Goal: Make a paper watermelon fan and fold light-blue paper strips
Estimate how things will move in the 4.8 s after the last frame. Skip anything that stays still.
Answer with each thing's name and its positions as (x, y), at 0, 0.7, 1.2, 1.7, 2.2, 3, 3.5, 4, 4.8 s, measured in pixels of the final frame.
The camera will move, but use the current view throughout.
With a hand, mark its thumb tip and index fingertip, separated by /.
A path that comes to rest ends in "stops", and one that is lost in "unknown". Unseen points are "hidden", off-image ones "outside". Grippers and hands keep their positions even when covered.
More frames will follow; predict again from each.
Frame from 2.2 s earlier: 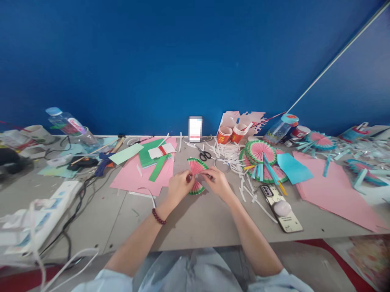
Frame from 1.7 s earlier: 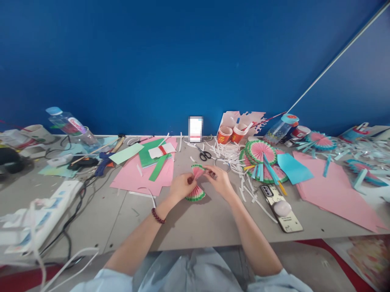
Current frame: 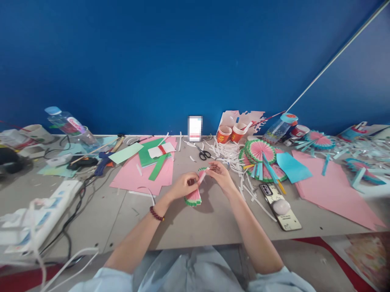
pink and green pleated paper watermelon fan: (197, 186) (200, 186) (197, 185) (200, 185) (197, 179) stops
left hand: (201, 183)/(197, 188) (205, 181)/(205, 184) (202, 176)/(200, 185) (205, 181)/(205, 184) (201, 175)/(203, 181) (199, 177)/(197, 186) stops
right hand: (207, 170)/(209, 164) (206, 170)/(208, 162) (202, 172)/(203, 165) (205, 170)/(207, 172) (207, 170)/(210, 166) (201, 176)/(197, 175) (201, 176)/(196, 178) stops

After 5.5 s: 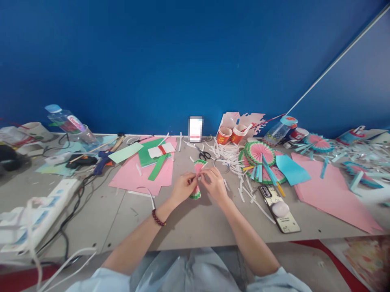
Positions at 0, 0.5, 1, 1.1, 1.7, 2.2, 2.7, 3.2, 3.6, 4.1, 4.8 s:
left hand: (197, 178)/(199, 183) (197, 178)/(196, 185) (197, 178)/(195, 186) (197, 178)/(195, 186) (198, 179)/(196, 186) (198, 179)/(196, 187) (197, 179)/(199, 184) (197, 180)/(196, 187) (198, 179)/(199, 185) (201, 176)/(203, 180) (207, 182)/(207, 189)
right hand: (204, 175)/(199, 176) (200, 177)/(196, 177) (201, 176)/(196, 177) (201, 176)/(196, 176) (202, 176)/(198, 176) (202, 176)/(198, 177) (203, 175)/(198, 176) (202, 176)/(197, 179) (208, 172)/(205, 173) (228, 161)/(228, 164) (208, 171)/(208, 163)

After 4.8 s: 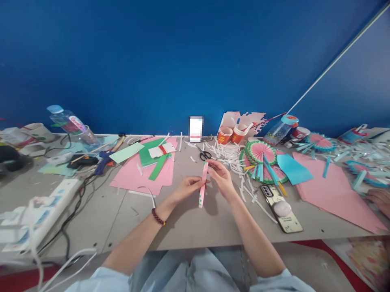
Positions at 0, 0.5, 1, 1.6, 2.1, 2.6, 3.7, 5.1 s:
pink and green pleated paper watermelon fan: (203, 183) (207, 190) (201, 193) (199, 194) (198, 193) (197, 189) (206, 173) (201, 177)
left hand: (207, 181)/(208, 189) (210, 190)/(209, 189) (200, 175)/(199, 175) (199, 174)/(199, 176) (198, 173)/(197, 177) (196, 171)/(195, 173) (204, 184)/(200, 171) (193, 169)/(192, 170)
right hand: (209, 171)/(208, 162) (209, 170)/(209, 168) (204, 174)/(203, 172) (204, 175)/(201, 172) (205, 178)/(197, 173) (203, 172)/(204, 163) (207, 170)/(211, 171) (214, 168)/(215, 168)

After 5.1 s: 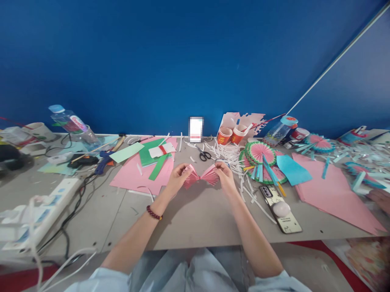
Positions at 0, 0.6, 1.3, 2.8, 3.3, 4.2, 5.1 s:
pink and green pleated paper watermelon fan: (200, 177) (200, 181) (200, 182) (200, 185) (199, 185) (202, 186) (203, 186)
left hand: (193, 169)/(191, 170) (197, 172)/(195, 174) (199, 175)/(196, 177) (199, 176)/(197, 177) stops
right hand: (214, 169)/(215, 168) (208, 170)/(208, 171) (204, 173)/(204, 174) (200, 180)/(201, 181) (200, 181)/(201, 181) (204, 178)/(203, 178) (202, 177)/(199, 178)

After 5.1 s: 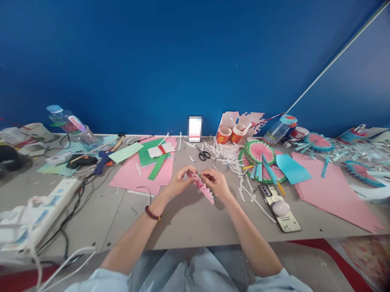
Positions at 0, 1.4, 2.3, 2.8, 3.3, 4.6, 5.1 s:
pink and green pleated paper watermelon fan: (202, 186) (203, 187) (200, 184) (199, 178) (199, 176) (202, 172) (201, 173)

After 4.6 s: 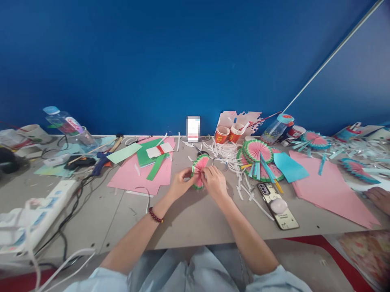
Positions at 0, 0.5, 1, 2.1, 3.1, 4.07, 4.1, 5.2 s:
left hand: (199, 175)/(199, 174) (196, 173)/(196, 174) (194, 170)/(195, 177) (185, 165)/(187, 167) (193, 174)/(195, 174) (194, 175)/(198, 177) (194, 176)/(199, 177) (196, 178)/(193, 177)
right hand: (203, 173)/(201, 174) (203, 173)/(200, 175) (201, 173)/(198, 173) (205, 169)/(206, 164) (198, 175)/(198, 169) (209, 166)/(210, 160) (209, 166)/(210, 160) (208, 171)/(206, 170)

